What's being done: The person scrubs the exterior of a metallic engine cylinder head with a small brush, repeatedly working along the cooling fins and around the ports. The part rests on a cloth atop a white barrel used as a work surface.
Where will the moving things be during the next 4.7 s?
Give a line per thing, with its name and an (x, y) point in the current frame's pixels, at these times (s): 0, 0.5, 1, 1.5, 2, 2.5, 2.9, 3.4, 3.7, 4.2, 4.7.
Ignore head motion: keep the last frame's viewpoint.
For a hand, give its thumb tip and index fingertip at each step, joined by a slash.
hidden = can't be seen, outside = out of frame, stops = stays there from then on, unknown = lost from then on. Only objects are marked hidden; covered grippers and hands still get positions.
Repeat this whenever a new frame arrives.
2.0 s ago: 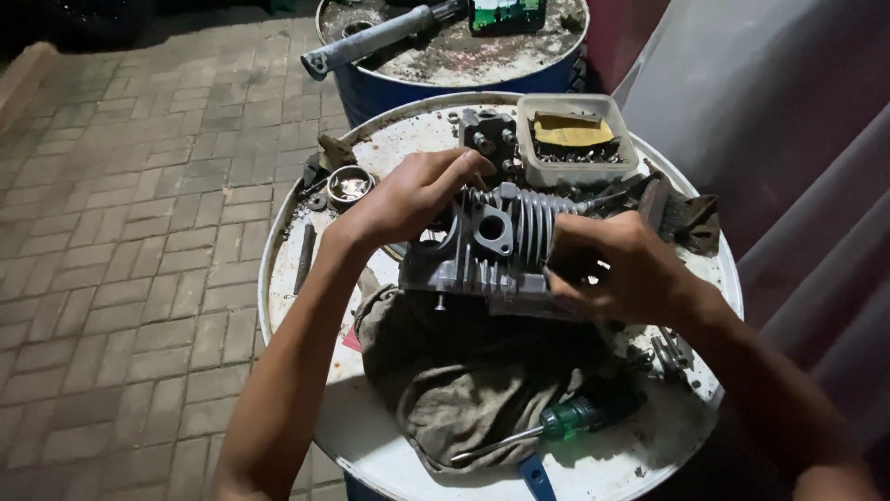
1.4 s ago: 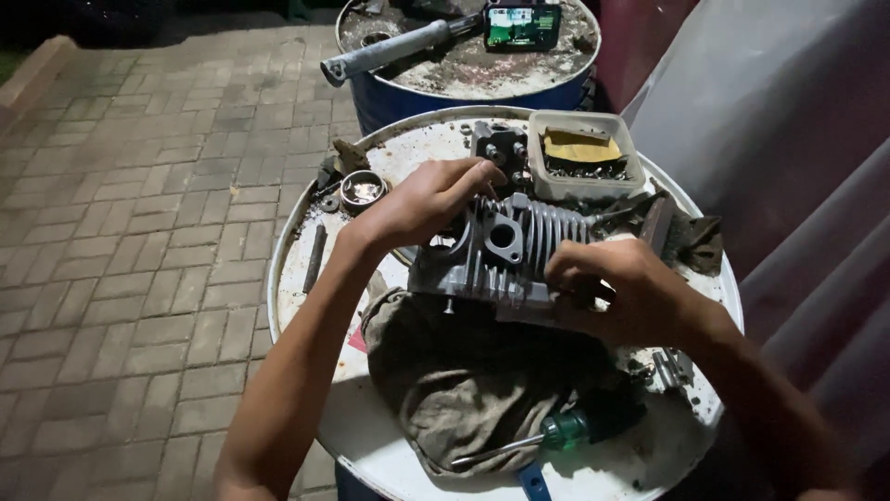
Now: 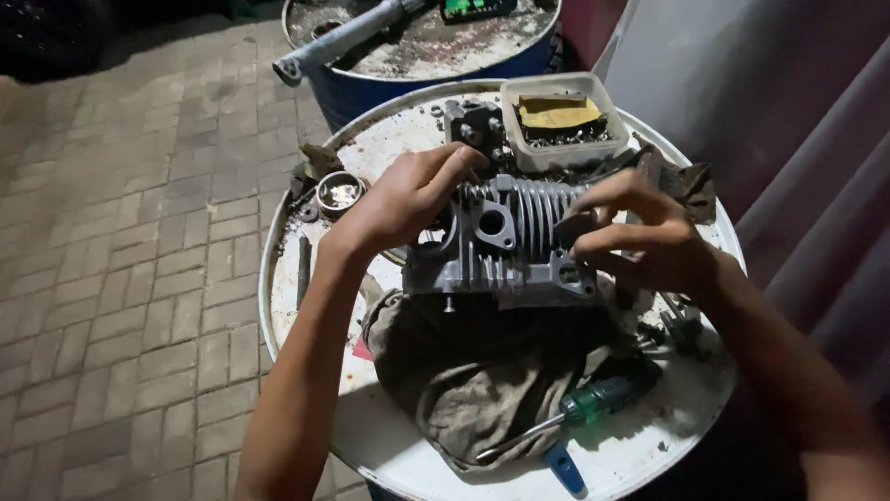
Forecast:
small dark piece of sandpaper: (573, 231) (580, 262) (577, 266) (578, 272) (575, 280) (571, 278) (572, 246) (579, 276) (580, 273) (576, 280) (585, 263)
right hand: (574, 250)/(577, 255) (581, 265)/(569, 264) (591, 283)/(566, 285) (583, 288)/(564, 290) (583, 293)/(575, 301) (574, 295)/(554, 283) (582, 264)/(554, 242) (589, 295)/(570, 282) (592, 294)/(566, 280) (586, 298)/(561, 287) (580, 275)/(579, 262)

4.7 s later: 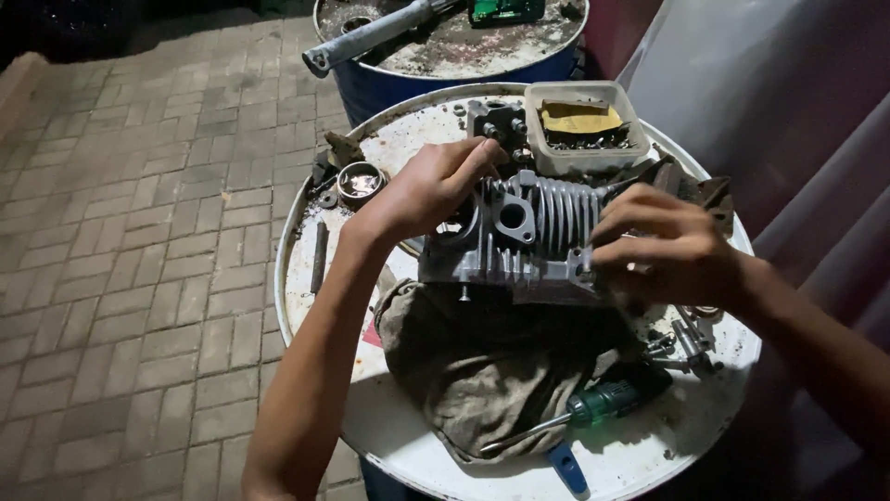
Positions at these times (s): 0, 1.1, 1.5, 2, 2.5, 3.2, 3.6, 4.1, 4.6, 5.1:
small dark piece of sandpaper: (601, 264) hidden hidden hidden hidden hidden (588, 259) (610, 201) (635, 134) (665, 55)
right hand: (595, 276)/(595, 263) (575, 296)/(570, 295) (578, 279)/(572, 274) (567, 298)/(565, 303) (568, 281)/(569, 278) (568, 296)/(565, 293) (572, 254)/(577, 258) (563, 313)/(570, 309) (570, 263)/(576, 267) (650, 21)/(642, 63)

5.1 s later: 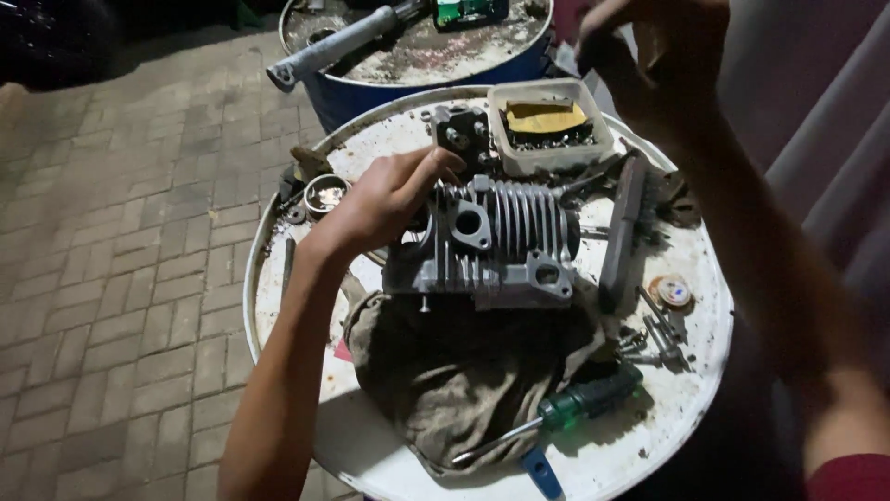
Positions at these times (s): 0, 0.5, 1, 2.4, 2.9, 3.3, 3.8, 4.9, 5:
small dark piece of sandpaper: (601, 53) (537, 183) (536, 248) (516, 269) (520, 268) (517, 271) (517, 253) (513, 266) (517, 253)
left hand: (445, 154)/(464, 171) (446, 153)/(466, 172) (447, 151)/(464, 171) (447, 148)/(470, 175) (425, 139)/(468, 157) (413, 134)/(461, 156) stops
right hand: (580, 20)/(581, 62) (549, 183)/(535, 188) (536, 261)/(529, 264) (521, 288)/(517, 290) (530, 268)/(510, 276) (517, 290)/(508, 293) (523, 260)/(510, 266) (529, 283)/(509, 269) (537, 269)/(510, 258)

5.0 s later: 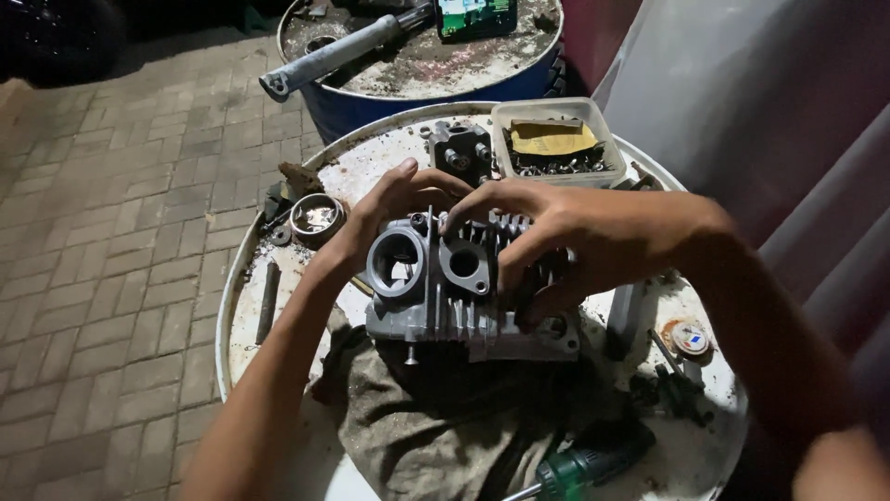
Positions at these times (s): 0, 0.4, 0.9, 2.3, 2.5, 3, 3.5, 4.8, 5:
small dark piece of sandpaper: (517, 303) (517, 295) (507, 317) (513, 333) (535, 302) (512, 329) (542, 299) (512, 325) (540, 308)
left hand: (410, 163)/(473, 197) (411, 162)/(474, 196) (409, 163)/(469, 195) (409, 164)/(474, 196) (411, 163)/(475, 195) (410, 165)/(474, 195) (411, 161)/(472, 197) (459, 181)/(478, 186) (462, 185)/(482, 192)
right hand: (539, 323)/(509, 309) (541, 308)/(502, 307) (528, 336)/(505, 310) (538, 345)/(482, 202) (544, 309)/(474, 205) (534, 341)/(476, 201) (549, 304)/(478, 205) (533, 337)/(489, 203) (548, 314)/(487, 203)

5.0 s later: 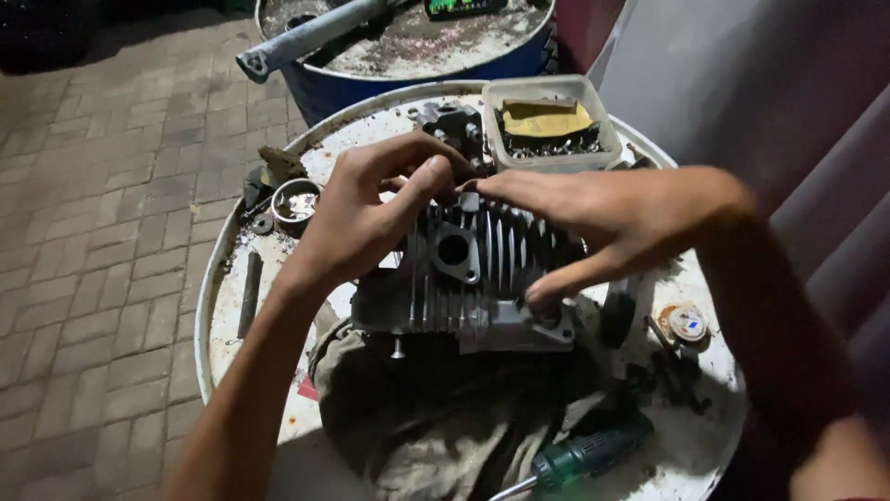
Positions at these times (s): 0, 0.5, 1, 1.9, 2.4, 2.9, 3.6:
small dark piece of sandpaper: (535, 295) (506, 309) (533, 290) (515, 304) (538, 283) (511, 304) (505, 313)
left hand: (451, 164)/(473, 172) (431, 153)/(457, 160) stops
right hand: (544, 302)/(478, 185) (523, 323)/(474, 185) (541, 297)/(477, 185) (530, 315)/(476, 186) (547, 293)/(475, 183) (529, 317)/(478, 187) (513, 322)/(467, 179)

